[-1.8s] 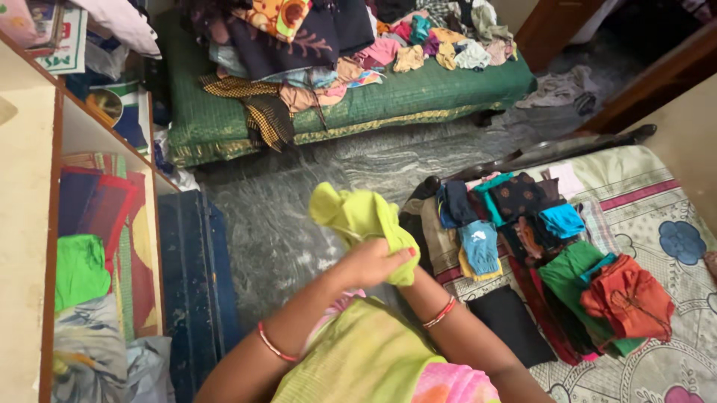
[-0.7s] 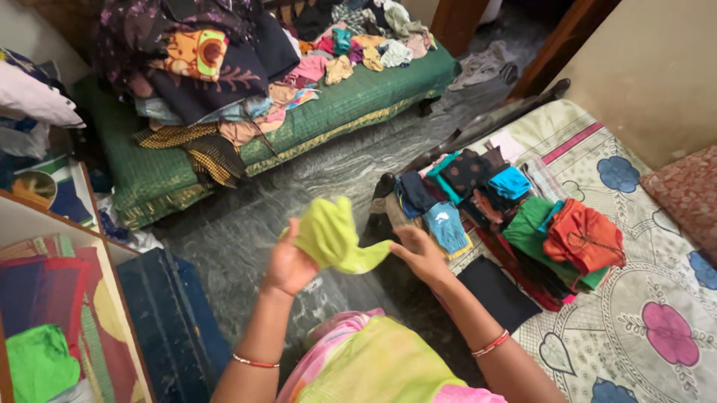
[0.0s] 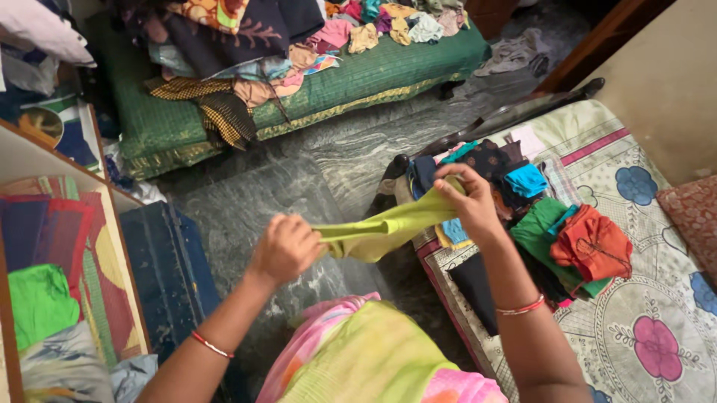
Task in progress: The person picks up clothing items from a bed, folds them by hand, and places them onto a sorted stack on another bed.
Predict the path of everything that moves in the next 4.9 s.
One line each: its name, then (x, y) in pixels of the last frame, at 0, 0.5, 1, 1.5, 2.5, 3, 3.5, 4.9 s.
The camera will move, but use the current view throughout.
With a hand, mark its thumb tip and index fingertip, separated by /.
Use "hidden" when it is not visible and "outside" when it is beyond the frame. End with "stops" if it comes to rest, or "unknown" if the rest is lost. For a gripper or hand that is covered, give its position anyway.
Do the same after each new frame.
lime green small shirt: (383, 229) (354, 220) (346, 226) (340, 200) (282, 200) (307, 195) (324, 223) (335, 272)
left hand: (323, 247)/(318, 236) (314, 230)/(310, 201) (296, 204)/(308, 209) (293, 185)/(291, 180) (251, 162)/(254, 152) (241, 165)/(244, 155) (283, 225)/(285, 214) (279, 251)/(285, 246)
right hand: (436, 185)/(436, 178) (411, 190)/(421, 189) (407, 209)/(401, 198) (389, 191)/(388, 180) (325, 213)/(327, 199) (367, 187)/(362, 181) (386, 241)/(387, 232) (399, 267)/(397, 265)

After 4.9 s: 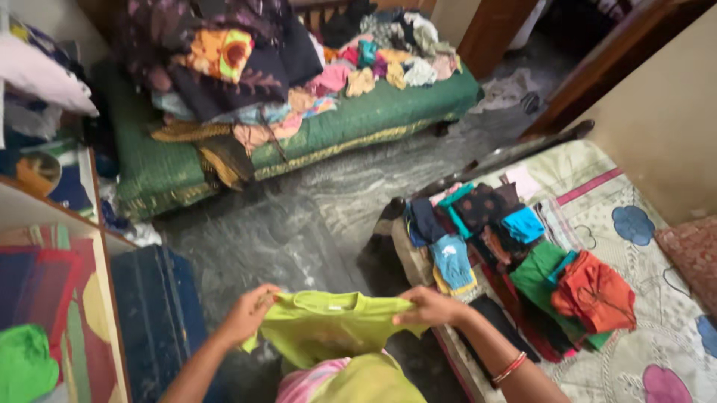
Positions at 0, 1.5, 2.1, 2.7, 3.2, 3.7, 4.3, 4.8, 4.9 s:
lime green small shirt: (333, 321) (335, 255) (304, 285) (284, 235) (280, 276) (393, 259) (500, 228) (514, 220) (515, 216)
left hand: (277, 298)/(282, 293) (306, 281)/(299, 269) (298, 287)/(307, 268) (246, 249)/(278, 256) (256, 297)/(279, 271) (366, 264)/(384, 239) (480, 230)/(490, 211) (497, 226)/(491, 208) (494, 222)/(488, 202)
right hand: (399, 316)/(397, 313) (373, 242)/(368, 239) (313, 285)/(303, 255) (305, 253)/(291, 245) (299, 281)/(284, 275) (413, 251)/(395, 245) (513, 232)/(524, 224) (524, 224)/(548, 216) (524, 224)/(549, 217)

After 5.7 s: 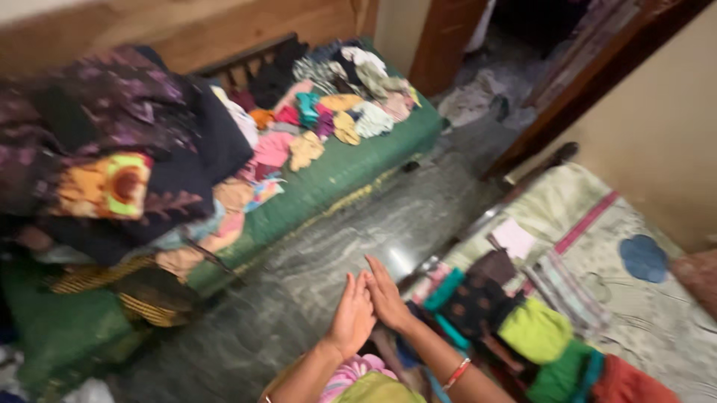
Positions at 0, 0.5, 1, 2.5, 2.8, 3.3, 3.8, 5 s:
teal shirt with striped collar: (307, 107) (307, 107) (307, 107) (261, 192) (255, 231) (245, 281) (239, 338) outside
left hand: (344, 275)/(371, 269) (267, 210)/(276, 200) (287, 146)/(294, 148) (224, 189)/(227, 179) (226, 232)/(229, 226) (189, 260)/(204, 241) (169, 339)/(163, 331) outside
right hand: (366, 278)/(366, 256) (278, 227)/(280, 207) (292, 148)/(294, 151) (279, 155)/(269, 143) (262, 203)/(249, 192) (298, 247)/(303, 241) (301, 364)/(295, 354) outside

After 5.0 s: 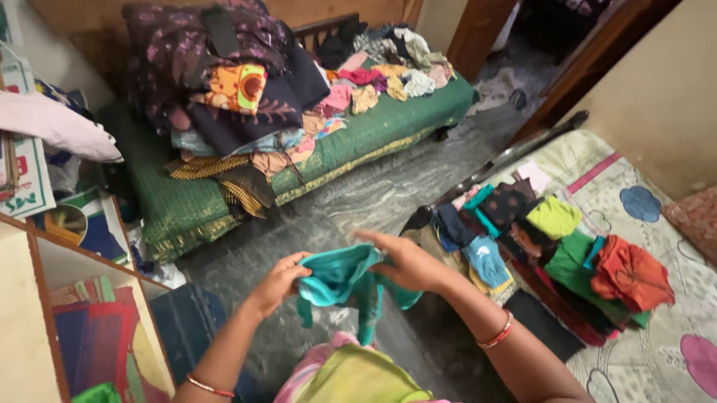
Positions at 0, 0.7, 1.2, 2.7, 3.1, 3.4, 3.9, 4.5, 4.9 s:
teal shirt with striped collar: (345, 280) (390, 243) (425, 234) (414, 233) (401, 232) (401, 235) (386, 221) (391, 335) (386, 252)
left hand: (307, 276)/(319, 262) (354, 242)/(350, 225) (368, 220)/(368, 207) (362, 211)/(361, 196) (361, 211)/(358, 204) (359, 225)/(357, 214) (343, 275)/(356, 266) (336, 319)/(344, 313) (336, 270)/(340, 263)
right hand: (373, 272)/(359, 236) (436, 235)/(430, 227) (472, 224)/(468, 213) (478, 228)/(439, 214) (453, 241)/(449, 225) (440, 217)/(432, 191) (429, 253)/(428, 252) (427, 303)/(417, 306) (426, 238)/(415, 236)

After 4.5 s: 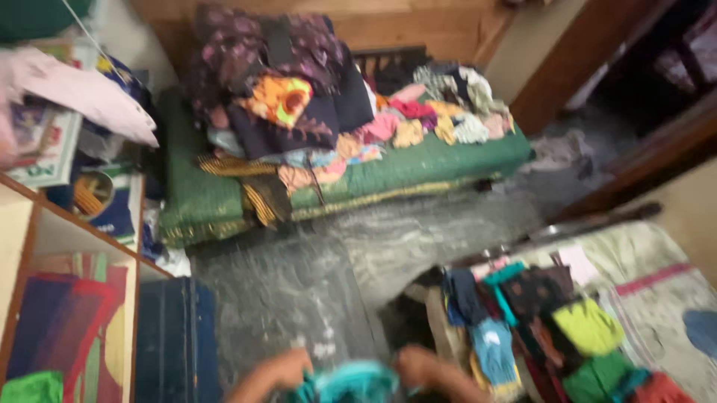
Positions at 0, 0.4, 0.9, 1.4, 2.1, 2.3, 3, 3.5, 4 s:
teal shirt with striped collar: (350, 383) (369, 296) (397, 297) (406, 321) (385, 277) (397, 287) (350, 302) (343, 312) (351, 310)
left hand: (305, 342)/(316, 337) (313, 297)/(320, 291) (336, 307)/(393, 319) (366, 304)/(367, 283) (386, 271)/(376, 253) (375, 300)/(381, 258) (345, 291)/(346, 258) (316, 299)/(336, 277) (342, 294)/(364, 275)
right hand: (400, 360)/(389, 359) (418, 293)/(408, 286) (452, 301)/(418, 268) (464, 329)/(459, 305) (396, 275)/(411, 252) (383, 311)/(409, 253) (407, 316)/(414, 309) (399, 274)/(400, 250) (367, 311)/(367, 294)

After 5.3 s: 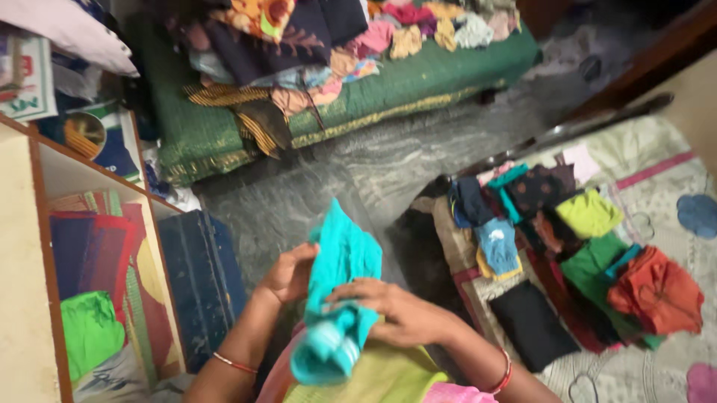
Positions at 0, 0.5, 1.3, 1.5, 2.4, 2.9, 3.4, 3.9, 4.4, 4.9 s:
teal shirt with striped collar: (339, 285) (402, 266) (529, 253) (534, 244) (551, 195) (600, 198) (587, 209) (601, 194) (590, 206) (590, 206)
left hand: (307, 238)/(343, 238) (375, 293)/(396, 265) (501, 278)/(505, 233) (493, 252)/(498, 226) (537, 189)/(531, 184) (583, 192)/(581, 182) (561, 206)/(557, 194) (578, 190)/(572, 175) (527, 153)/(529, 138) (407, 94)/(407, 79)
right hand: (360, 326)/(339, 307) (418, 256)/(403, 257) (546, 260)/(557, 240) (555, 250)/(569, 237) (563, 208)/(573, 196) (598, 224)/(609, 205) (580, 215)/(600, 197) (567, 202)/(592, 186) (519, 160)/(537, 140) (410, 94)/(417, 76)

